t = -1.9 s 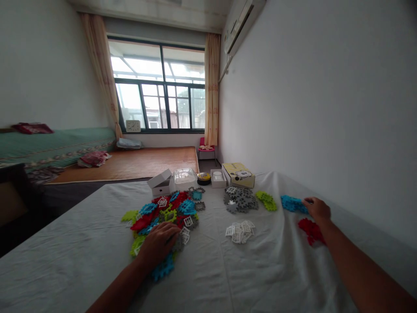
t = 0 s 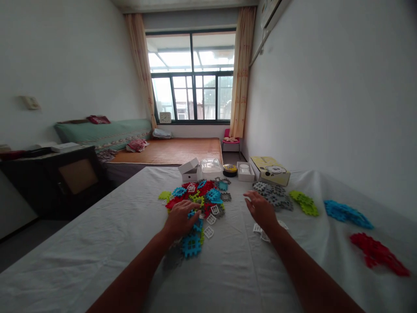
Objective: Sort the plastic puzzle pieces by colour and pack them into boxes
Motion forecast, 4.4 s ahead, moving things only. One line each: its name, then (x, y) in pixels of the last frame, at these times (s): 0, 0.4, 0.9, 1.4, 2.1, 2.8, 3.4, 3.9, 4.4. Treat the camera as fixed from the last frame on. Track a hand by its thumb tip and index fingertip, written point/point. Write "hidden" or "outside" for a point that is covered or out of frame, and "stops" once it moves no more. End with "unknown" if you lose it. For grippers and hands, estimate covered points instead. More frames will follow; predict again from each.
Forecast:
blue square puzzle piece: (197, 225) (196, 224) (208, 223) (280, 188) (338, 206) hidden hidden hidden hidden
blue toothed puzzle piece: hidden hidden hidden hidden hidden hidden (222, 212) (343, 198) hidden
left hand: (199, 213)/(201, 208) (196, 230)/(206, 217) (202, 218)/(209, 210) (207, 220)/(213, 208) (196, 208)/(201, 201) (195, 217)/(203, 212) (214, 229)/(223, 225) (211, 225)/(220, 223) (194, 206)/(198, 201)
right hand: (248, 199)/(244, 196) (240, 207)/(234, 205) (213, 228)/(213, 218) (287, 187)/(288, 188) (340, 208)/(346, 200) (258, 200)/(250, 195) (227, 210)/(224, 208) (355, 195)/(354, 197) (312, 193)/(307, 187)

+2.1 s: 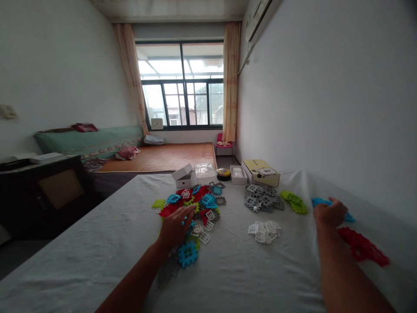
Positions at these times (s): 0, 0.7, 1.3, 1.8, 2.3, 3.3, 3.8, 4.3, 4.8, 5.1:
blue toothed puzzle piece: hidden hidden (216, 217) (326, 195) hidden hidden hidden hidden hidden hidden
grey square puzzle piece: hidden hidden hidden hidden hidden (213, 232) (255, 194) hidden hidden hidden
left hand: (191, 214)/(196, 207) (191, 223)/(198, 218) (210, 234)/(218, 230) (207, 231)/(216, 228) (189, 213)/(193, 207) (210, 228)/(216, 223) (195, 213)/(200, 211) (186, 231)/(192, 224) (185, 231)/(193, 212) (184, 229)/(190, 215)
right hand: (325, 205)/(330, 197) (251, 202)/(244, 197) (221, 214)/(219, 213) (336, 192)/(336, 194) (300, 192)/(295, 187) (221, 228)/(217, 226) (262, 193)/(261, 193) (256, 200)/(251, 194) (243, 208)/(236, 204) (238, 213)/(229, 210)

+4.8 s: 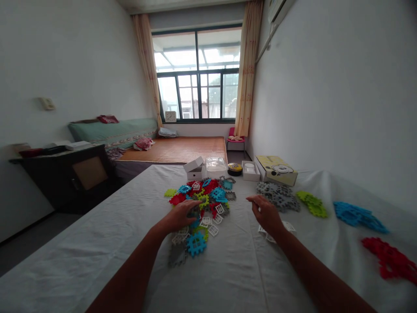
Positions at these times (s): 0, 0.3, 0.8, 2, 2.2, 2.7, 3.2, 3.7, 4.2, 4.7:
grey puzzle piece: hidden (192, 212) (218, 210) hidden hidden hidden hidden hidden hidden hidden
grey square puzzle piece: hidden hidden hidden (200, 221) (205, 219) (228, 207) (288, 191) hidden hidden hidden
large blue gear puzzle piece: (196, 243) (196, 243) (196, 243) (196, 243) (196, 243) (196, 243) (196, 243) (196, 243) (219, 229) (219, 223)
blue gear puzzle piece: hidden hidden hidden hidden hidden hidden (193, 223) (204, 212) (205, 208) (205, 208)
left hand: (194, 220)/(202, 204) (194, 219)/(200, 206) (209, 215)/(215, 214) (204, 230)/(208, 216) (206, 217)/(208, 216) (214, 218)/(218, 212) (191, 234)/(198, 221) (196, 231)/(206, 214) (217, 240)/(220, 233) (211, 226)/(216, 224)
right hand: (255, 204)/(247, 200) (248, 209)/(240, 206) (231, 213)/(226, 211) (266, 198)/(261, 191) (244, 207)/(238, 201) (238, 207)/(236, 205) (284, 191)/(288, 186) (274, 196)/(271, 189) (245, 207)/(239, 205) (237, 215)/(232, 214)

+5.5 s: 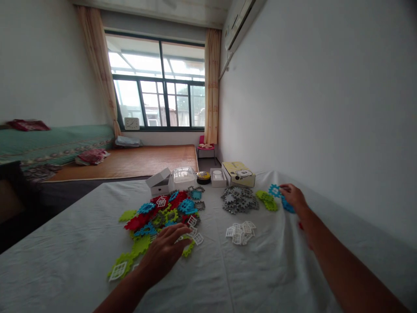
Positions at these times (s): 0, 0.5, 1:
left hand: (184, 245)/(192, 244) (174, 234)/(182, 231) (167, 234)/(169, 221)
right hand: (277, 189)/(278, 189) (307, 198)/(305, 196) (216, 215)/(211, 214)

